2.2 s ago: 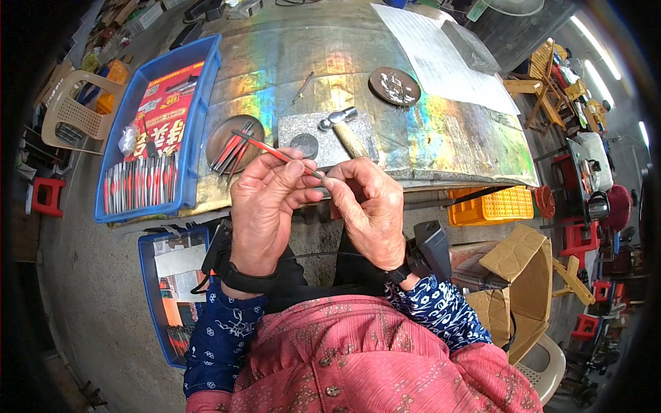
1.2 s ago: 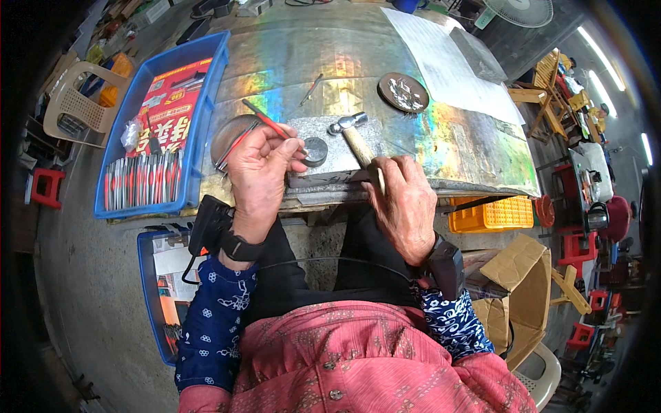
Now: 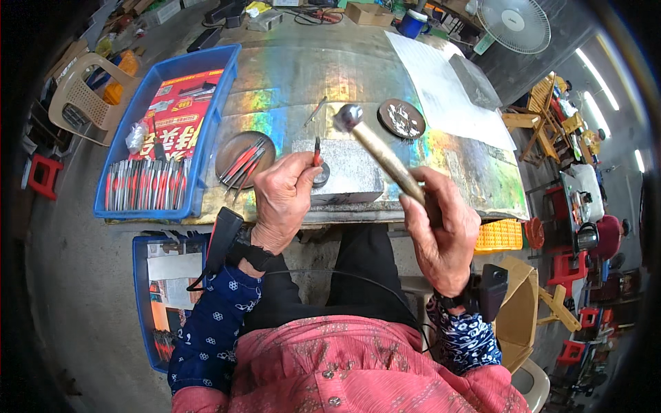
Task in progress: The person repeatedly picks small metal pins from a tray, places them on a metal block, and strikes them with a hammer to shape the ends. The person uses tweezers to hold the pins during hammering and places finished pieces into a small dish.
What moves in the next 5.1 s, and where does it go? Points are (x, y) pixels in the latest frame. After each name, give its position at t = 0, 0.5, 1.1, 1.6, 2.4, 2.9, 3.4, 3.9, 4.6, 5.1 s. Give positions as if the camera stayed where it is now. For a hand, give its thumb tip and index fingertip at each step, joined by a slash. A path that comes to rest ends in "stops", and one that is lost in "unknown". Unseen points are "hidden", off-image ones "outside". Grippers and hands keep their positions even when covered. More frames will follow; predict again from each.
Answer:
ball-peen hammer with wooden handle: (384, 157) (480, 109) (381, 133) (391, 142) (367, 172) (359, 171) (358, 171) (357, 173) (368, 175) (368, 175)
red and black tweezers: (317, 159) (322, 156) (323, 156) (323, 155) (243, 155) (241, 158) hidden hidden hidden hidden
left hand: (316, 166)/(314, 160) (318, 166)/(317, 157) (317, 167)/(316, 157) (317, 164)/(317, 155) (257, 161)/(261, 156) (233, 170)/(233, 157) (223, 174)/(227, 168) (170, 175)/(170, 155) (155, 180)/(151, 174) (175, 154)/(176, 148)
right hand: (407, 203)/(415, 174) (473, 224)/(492, 169) (439, 200)/(439, 153) (423, 193)/(424, 162) (386, 204)/(389, 175) (372, 206)/(377, 176) (372, 207)/(379, 175) (376, 196)/(386, 172) (417, 166)/(421, 161) (418, 152)/(419, 152)

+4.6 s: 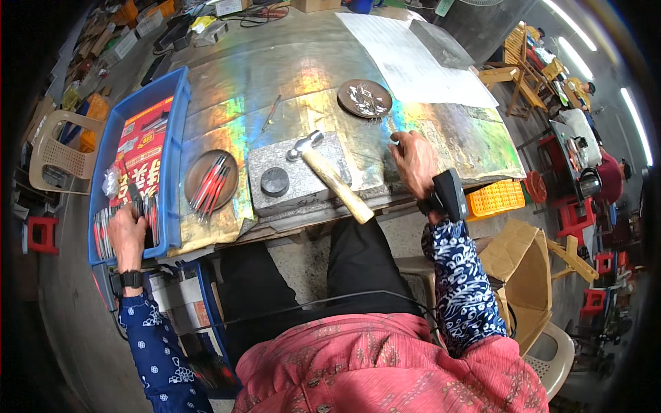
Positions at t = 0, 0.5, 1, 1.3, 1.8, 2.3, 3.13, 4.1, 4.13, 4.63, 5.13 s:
ball-peen hammer with wooden handle: (328, 176) (328, 176) (328, 176) (328, 176) (328, 176) (328, 176) (328, 176) (318, 166) (318, 166) (320, 165) (330, 152)
red and black tweezers: hidden (139, 191) (242, 169) (252, 177) (247, 187) (252, 199) (241, 205) (258, 179) (259, 178) (268, 166) (275, 166)
left hand: (137, 219)/(132, 214) (141, 196)/(141, 190) (253, 177)/(250, 169) (261, 188)/(257, 179) (259, 192)/(261, 182) (261, 204)/(267, 193) (257, 210)/(262, 201) unknown
right hand: (390, 146)/(394, 138) (391, 129)/(393, 129) (391, 127)/(396, 128) (392, 136)/(397, 131) (334, 198)/(328, 189) (307, 226)/(299, 210) (292, 223)/(297, 219) (343, 201)/(341, 173) (343, 202)/(341, 173) (346, 202)/(344, 171) (369, 193)/(371, 165)

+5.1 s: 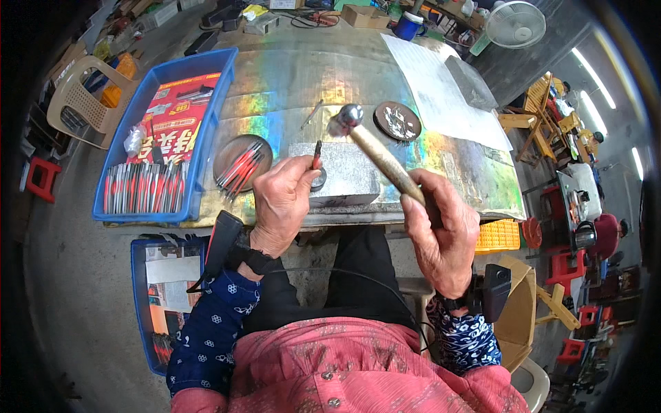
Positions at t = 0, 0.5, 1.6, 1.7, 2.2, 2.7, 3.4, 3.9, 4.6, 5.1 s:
ball-peen hammer with wooden handle: (384, 159) (477, 119) (381, 168) (381, 168) (358, 173) (354, 173) (354, 174) (362, 179) stops
red and black tweezers: (316, 162) (318, 159) (293, 141) (272, 137) (221, 162) hidden hidden hidden hidden hidden
red and black tweezers: hidden hidden hidden hidden hidden hidden hidden hidden (168, 145) (260, 161)
left hand: (315, 171)/(314, 161) (315, 169)/(313, 160) (301, 155)/(306, 150) (287, 150)/(290, 143) (225, 178)/(225, 165) (230, 173)/(232, 171) (186, 178)/(184, 157) (173, 182)/(177, 162) (174, 151)/(178, 148) (266, 161)/(266, 159)
right hand: (406, 201)/(413, 178) (467, 212)/(479, 163) (404, 200)/(409, 177) (401, 199)/(407, 177) (379, 206)/(381, 177) (366, 207)/(375, 178) (370, 208)/(378, 177) (385, 192)/(393, 173) (431, 156)/(433, 152) (426, 152)/(428, 153)

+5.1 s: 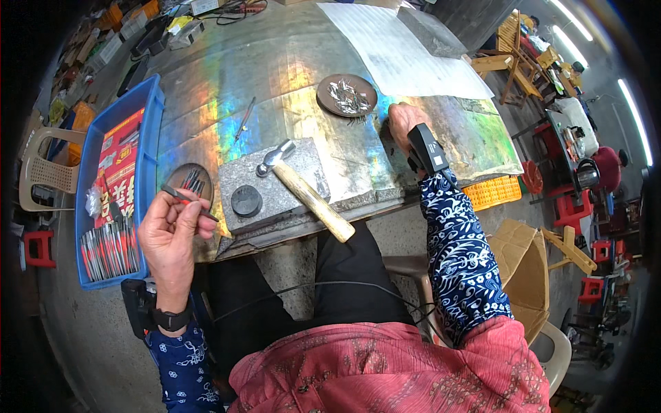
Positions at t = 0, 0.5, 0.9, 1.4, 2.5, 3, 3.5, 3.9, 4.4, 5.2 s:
ball-peen hammer with wooden handle: (305, 191) (305, 191) (305, 191) (305, 191) (305, 191) (305, 191) (293, 177) (295, 175) (299, 173) (360, 113)
red and black tweezers: (188, 202) (215, 202) (203, 200) (212, 216) (217, 231) (209, 207) (213, 176) (217, 176) (240, 183) (247, 179)
small metal pin: hidden hidden (368, 134) (270, 229) (265, 249) (248, 221) (243, 198) hidden hidden hidden
left hand: (193, 200)/(194, 196) (225, 209)/(225, 201) (223, 210)/(222, 202) (226, 222)/(230, 209) (231, 237)/(233, 224) (221, 210)/(222, 198) (233, 187)/(230, 178) (236, 187)/(234, 180) (246, 194)/(242, 185) (249, 191)/(244, 184)
right hand: (392, 120)/(395, 121) (401, 125)/(406, 123) (379, 141)/(374, 133) (291, 232)/(281, 225) (276, 254)/(279, 248) (276, 225)/(281, 218) (320, 212)/(316, 183) (324, 214)/(318, 180) (332, 205)/(324, 174) (369, 289)/(371, 203)

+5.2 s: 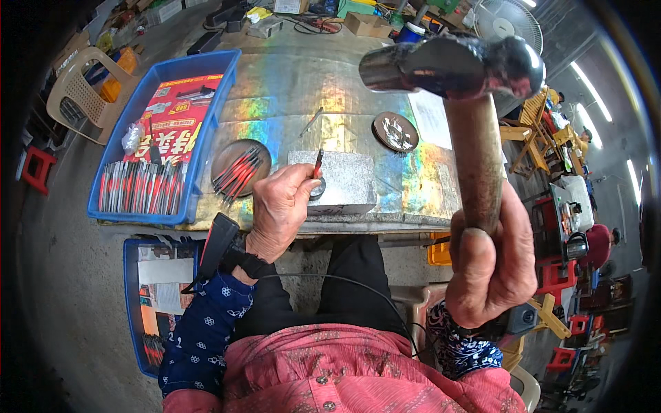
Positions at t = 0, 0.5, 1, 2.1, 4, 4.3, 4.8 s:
ball-peen hammer with wooden handle: (475, 142) (483, 124) (389, 169) (353, 185) (360, 190) stops
left hand: (315, 179)/(314, 171) (314, 179)/(313, 171) (312, 177)/(312, 169) (226, 178)/(227, 171) (168, 177)/(168, 162) (165, 186)/(163, 190) (202, 154)/(204, 150)
right hand: (459, 224)/(477, 175) (475, 203)/(487, 151) (411, 207)/(414, 180) (364, 219)/(370, 189) (401, 188)/(406, 180) (423, 173)/(427, 168) (418, 165)/(421, 167)

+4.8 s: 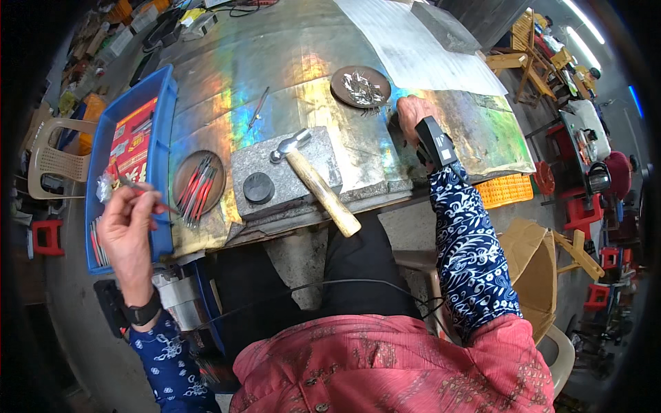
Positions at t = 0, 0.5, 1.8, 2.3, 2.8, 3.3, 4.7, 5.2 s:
ball-peen hammer with wooden handle: (315, 182) (315, 182) (315, 182) (315, 182) (315, 182) (298, 175) (292, 177) (266, 170)
red and black tweezers: (143, 193) (219, 178) (227, 215) (228, 218) (228, 213) (211, 173) (259, 168) (261, 168)
small metal pin: hidden hidden (271, 234) (271, 234) (274, 225) (252, 192) hidden hidden
left hand: (146, 194)/(148, 190) (230, 182)/(227, 175) (237, 222)/(241, 207) (235, 224)/(239, 210) (242, 218)/(242, 203) (232, 179)/(230, 168) (260, 180)/(256, 172) (263, 181)/(256, 171)
right hand: (402, 116)/(407, 118) (400, 126)/(405, 121) (282, 237)/(282, 233) (282, 237)/(282, 236) (282, 228)/(284, 227) (321, 207)/(322, 191) (351, 222)/(350, 184) (333, 218)/(315, 173)

